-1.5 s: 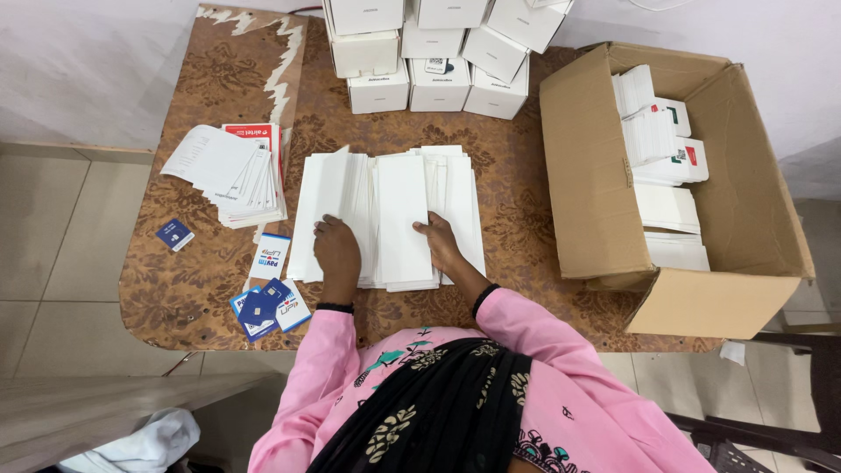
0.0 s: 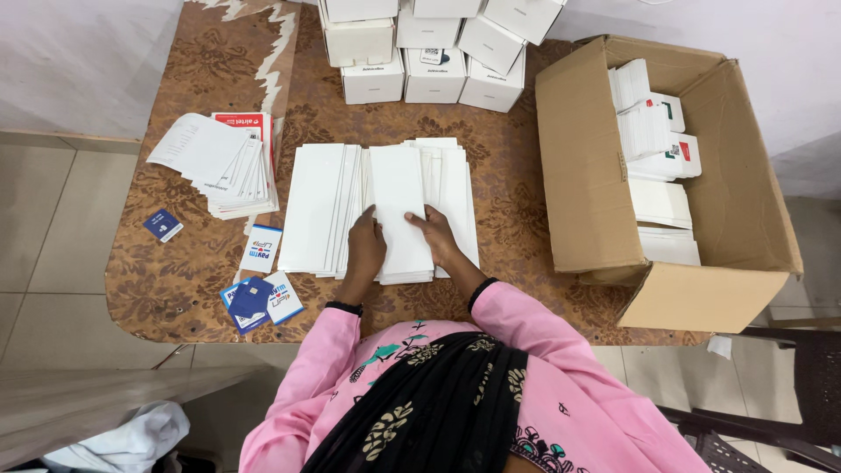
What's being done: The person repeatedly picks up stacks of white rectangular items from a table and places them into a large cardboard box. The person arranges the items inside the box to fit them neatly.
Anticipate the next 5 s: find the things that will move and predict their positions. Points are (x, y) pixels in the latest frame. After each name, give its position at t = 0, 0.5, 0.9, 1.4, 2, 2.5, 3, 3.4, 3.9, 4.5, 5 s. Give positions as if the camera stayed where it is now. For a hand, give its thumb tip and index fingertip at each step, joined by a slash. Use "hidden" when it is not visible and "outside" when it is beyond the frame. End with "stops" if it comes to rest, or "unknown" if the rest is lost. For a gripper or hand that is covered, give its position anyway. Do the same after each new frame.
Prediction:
stack of white envelopes: (401, 213) (401, 215) (403, 214) (402, 214) (407, 212) (403, 213) (403, 213) (403, 213) (406, 214) (403, 179) (410, 196)
white envelope: (311, 208) (316, 209) (319, 208) (333, 189) (407, 208) (404, 211) (404, 212) (404, 212) hidden hidden hidden
white envelope: hidden hidden hidden hidden (322, 211) (320, 211) (328, 210) (352, 189) (386, 214) hidden hidden
left hand: (376, 222)/(371, 204) (334, 224)/(300, 208) (342, 225)/(303, 213) (337, 226)/(324, 209) (391, 229)/(379, 216) (338, 226)/(297, 220) (353, 235)/(323, 222) (357, 230)/(348, 218) (384, 227)/(366, 209) (393, 206)/(386, 188) (395, 215)/(385, 194)
right hand: (410, 209)/(406, 208) (407, 219)/(406, 213) (408, 218)/(407, 214) (409, 219)/(407, 214) (409, 219)/(409, 212) (407, 219)/(407, 211) (406, 220)/(406, 214) (419, 205)/(416, 211) (403, 223)/(406, 214) (418, 205)/(427, 177) (402, 220)/(408, 204)

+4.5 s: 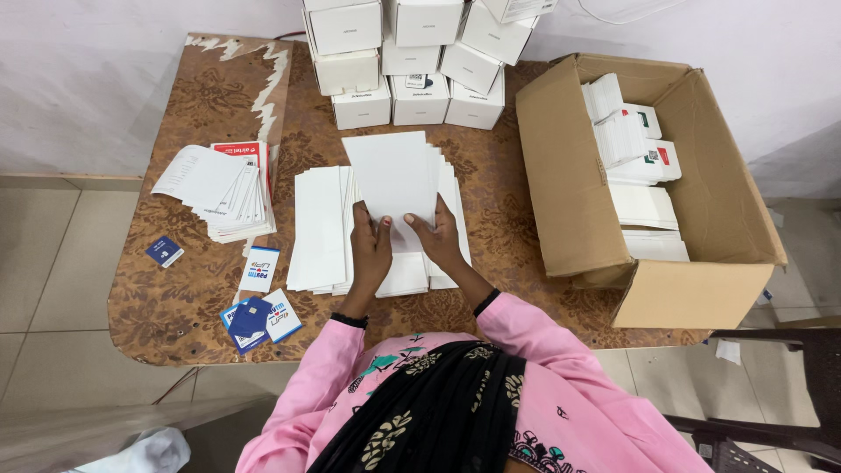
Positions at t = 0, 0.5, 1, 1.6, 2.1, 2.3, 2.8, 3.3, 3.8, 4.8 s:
stack of white envelopes: (393, 192) (400, 209) (397, 202) (391, 218) (389, 217) (392, 218) (389, 217) (380, 199) (394, 207) (359, 191)
white envelope: (313, 229) (313, 229) (313, 229) (313, 226) (311, 192) (374, 213) (387, 217) hidden hidden hidden
left hand: (384, 217)/(377, 201) (386, 226)/(375, 206) (372, 232)/(364, 210) (343, 249)/(313, 232) (324, 239)/(310, 216) (380, 251)/(375, 225) (366, 240)/(333, 210) (366, 226)/(362, 210) (371, 228)/(365, 210) (375, 237)/(369, 230)
right hand: (408, 216)/(416, 190) (394, 232)/(400, 216) (388, 236)/(389, 229) (388, 239)/(403, 216) (397, 226)/(405, 214) (408, 215)/(414, 217) (396, 229)/(401, 213) (399, 219)/(398, 205) (398, 226)/(404, 199) (408, 246)/(409, 235)

